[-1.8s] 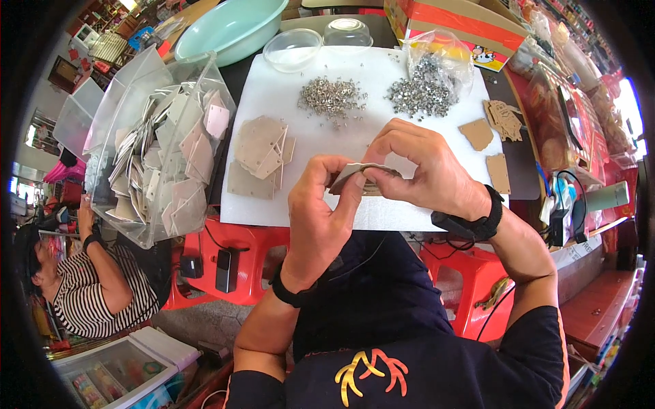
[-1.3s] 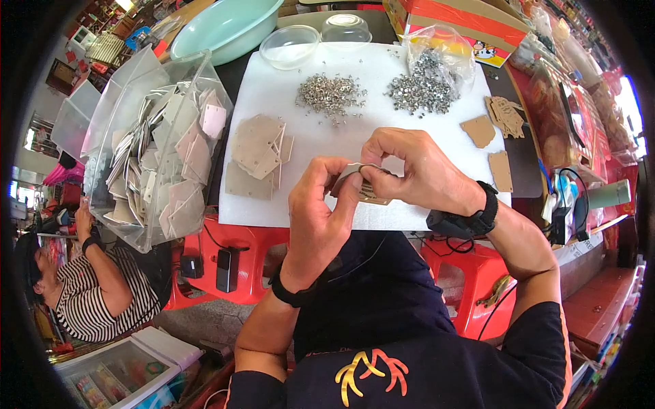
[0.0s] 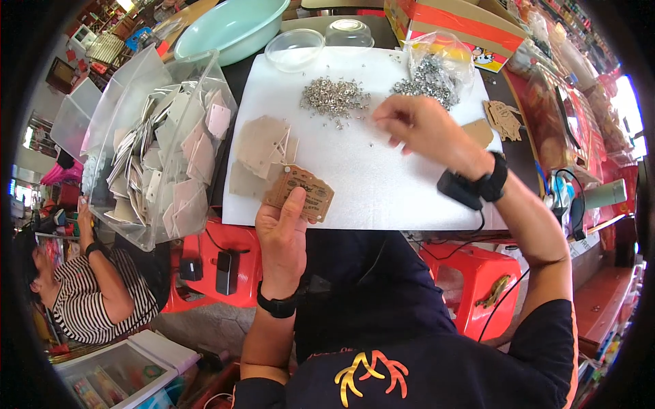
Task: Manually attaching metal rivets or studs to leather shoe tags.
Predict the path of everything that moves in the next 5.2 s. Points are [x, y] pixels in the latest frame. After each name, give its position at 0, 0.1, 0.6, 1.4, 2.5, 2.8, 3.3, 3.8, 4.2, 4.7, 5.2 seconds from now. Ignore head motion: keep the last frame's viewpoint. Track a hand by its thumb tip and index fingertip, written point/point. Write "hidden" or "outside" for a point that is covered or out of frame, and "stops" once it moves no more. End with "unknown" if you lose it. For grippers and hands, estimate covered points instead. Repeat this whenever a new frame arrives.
brown printed leather tag with grey backing: [301, 193] [304, 194] [318, 185] [342, 169] [351, 169] [347, 168] [332, 166] [335, 173] [337, 171] [337, 170] [337, 162]
left hand: [297, 192]/[299, 175] [299, 192]/[303, 176] [318, 184]/[324, 167] [346, 169]/[352, 151] [356, 171]/[360, 154] [357, 169]/[355, 151] [343, 172]/[343, 150] [343, 176]/[347, 158] [345, 173]/[346, 154] [349, 171]/[349, 155] [353, 162]/[352, 145]
right hand: [383, 123]/[380, 124] [395, 120]/[394, 121] [376, 145]/[379, 142] [368, 153]/[366, 158] [383, 165]/[371, 166] [376, 167]/[369, 161] [364, 165]/[358, 165] [365, 181]/[366, 183] [431, 114]/[429, 113] [418, 117]/[423, 118] [404, 160]/[409, 157]

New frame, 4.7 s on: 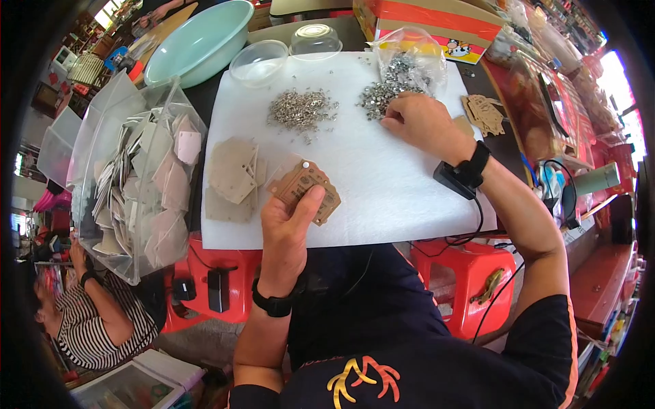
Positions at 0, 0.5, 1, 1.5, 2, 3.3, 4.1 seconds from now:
brown printed leather tag with grey backing: [304, 189] [304, 181] [307, 176] [290, 164] [275, 137] [303, 147] [310, 156]
small silver rivet cap: hidden hidden hidden hidden hidden [347, 139] [339, 156]
left hand: [316, 190]/[317, 172] [319, 181]/[318, 162] [323, 179]/[323, 162] [305, 167]/[297, 143] [274, 148]/[272, 141] [320, 146]/[324, 126] [333, 161]/[330, 140]
right hand: [390, 121]/[397, 120] [377, 169]/[382, 166] [374, 168]/[380, 163] [353, 156]/[355, 152] [332, 154]/[333, 149] [351, 145]/[356, 142] [350, 161]/[352, 154]

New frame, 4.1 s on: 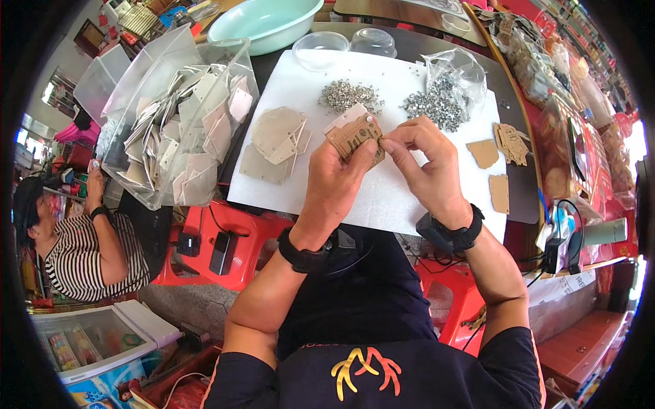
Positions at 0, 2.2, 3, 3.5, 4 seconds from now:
brown printed leather tag with grey backing: [355, 135] [360, 151] [363, 156] [364, 157] [395, 166]
left hand: [375, 143]/[374, 127] [370, 159]/[370, 145] [373, 165]/[375, 146] [374, 168]/[377, 150] [387, 176]/[389, 159]
right hand: [388, 148]/[392, 142] [380, 160]/[381, 155] [386, 167]/[397, 158] [385, 166]/[390, 151] [400, 174]/[400, 168]

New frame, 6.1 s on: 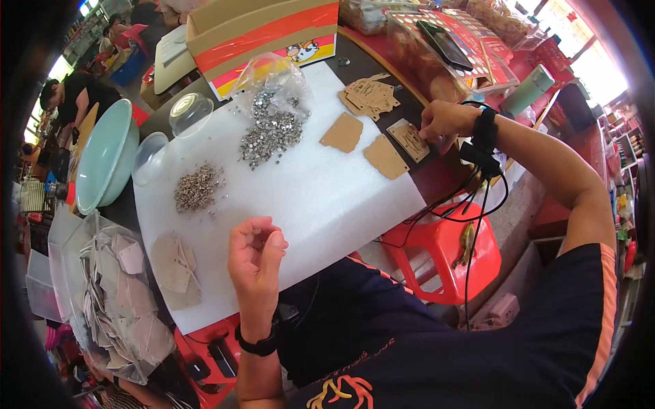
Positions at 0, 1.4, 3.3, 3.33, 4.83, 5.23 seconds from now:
brown printed leather tag with grey backing: [408, 140] [404, 132] [410, 133] [409, 134] [227, 285] [228, 286]
left hand: [275, 235]/[268, 221] [325, 258]/[302, 193] [331, 285]/[330, 246] [331, 285]/[330, 246] [235, 276]/[231, 257] [240, 273]/[238, 257]
right hand: [422, 135]/[427, 137] [375, 241]/[365, 217] [417, 150]/[427, 127] [418, 149]/[427, 127] [266, 246]/[258, 241] [236, 183]/[240, 185]

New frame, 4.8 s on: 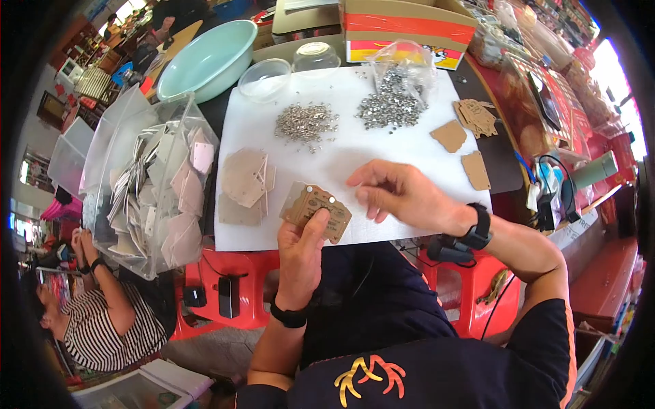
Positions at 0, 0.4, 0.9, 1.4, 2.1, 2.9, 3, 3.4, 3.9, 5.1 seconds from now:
brown printed leather tag with grey backing: [316, 211] [314, 213] [311, 213] [308, 200] [313, 191] [312, 190] [312, 190] [313, 192] [314, 188] [321, 179]
small silver rivet cap: [332, 199] [332, 200] [332, 200] [327, 183] [328, 175] [327, 176] [326, 177] [325, 180] [323, 178] [333, 164]
left hand: [317, 210]/[319, 192] [322, 211]/[325, 196] [322, 212]/[327, 199] [328, 204]/[324, 184] [334, 199]/[325, 174] [332, 196]/[321, 174] [332, 196]/[322, 176] [331, 197]/[318, 178] [333, 199]/[321, 176] [342, 190]/[330, 161]
right hand: [362, 195]/[352, 189] [349, 132]/[349, 137] [342, 136]/[343, 133] [345, 191]/[345, 195] [354, 189]/[348, 199] [351, 191]/[343, 197] [351, 192]/[342, 199] [351, 192]/[348, 197] [395, 147]/[397, 148] [377, 181]/[373, 187]

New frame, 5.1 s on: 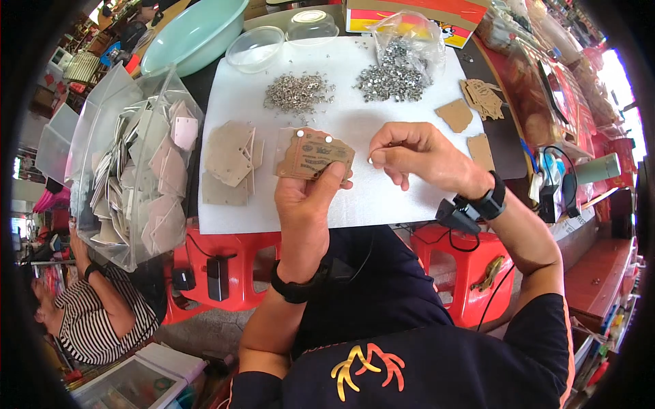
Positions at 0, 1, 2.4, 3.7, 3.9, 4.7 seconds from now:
brown printed leather tag with grey backing: [315, 155] [322, 158] [314, 165] [333, 169] [402, 153] [498, 147]
small silver rivet cap: [329, 139] [338, 143] [331, 148] [350, 155] [409, 134] hidden
left hand: [339, 168]/[325, 135] [347, 167]/[332, 140] [341, 175]/[328, 149] [355, 178]/[341, 150] [369, 192]/[356, 160] [349, 187]/[340, 157]
right hand: [378, 159]/[373, 166] [366, 163]/[365, 165] [357, 172]/[349, 164] [368, 177]/[359, 180] [438, 155]/[427, 156] [514, 155]/[515, 164]

